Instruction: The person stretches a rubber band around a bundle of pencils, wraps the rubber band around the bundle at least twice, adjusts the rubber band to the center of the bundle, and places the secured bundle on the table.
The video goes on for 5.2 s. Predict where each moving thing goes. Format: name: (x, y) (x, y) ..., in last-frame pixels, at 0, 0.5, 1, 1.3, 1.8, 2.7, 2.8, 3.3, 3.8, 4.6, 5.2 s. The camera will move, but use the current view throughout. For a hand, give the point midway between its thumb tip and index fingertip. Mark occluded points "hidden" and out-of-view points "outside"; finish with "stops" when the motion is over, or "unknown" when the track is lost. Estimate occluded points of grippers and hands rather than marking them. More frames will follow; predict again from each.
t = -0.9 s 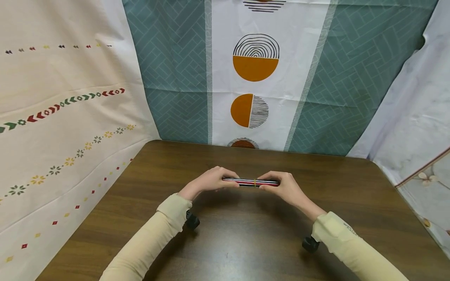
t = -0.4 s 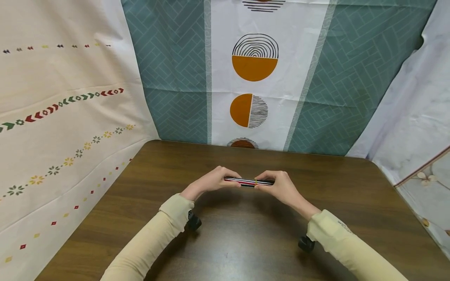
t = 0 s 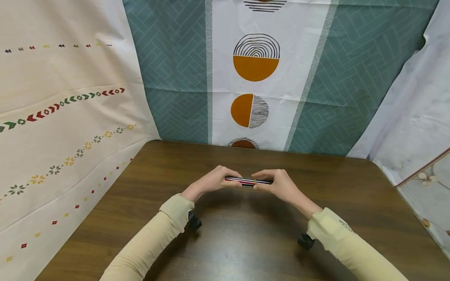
rubber-banded bundle of pencils: (251, 182) (252, 183) (251, 185) (253, 182) (253, 183) (256, 180) (256, 180) (258, 178) (258, 181) (259, 185) (258, 187)
left hand: (240, 186) (241, 186) (246, 190) (245, 185) (247, 187) (246, 183) (244, 182) (239, 175) (237, 179) (238, 183) (238, 185)
right hand: (251, 183) (253, 186) (248, 189) (255, 185) (255, 187) (262, 182) (265, 181) (273, 183) (277, 184) (278, 189) (278, 189)

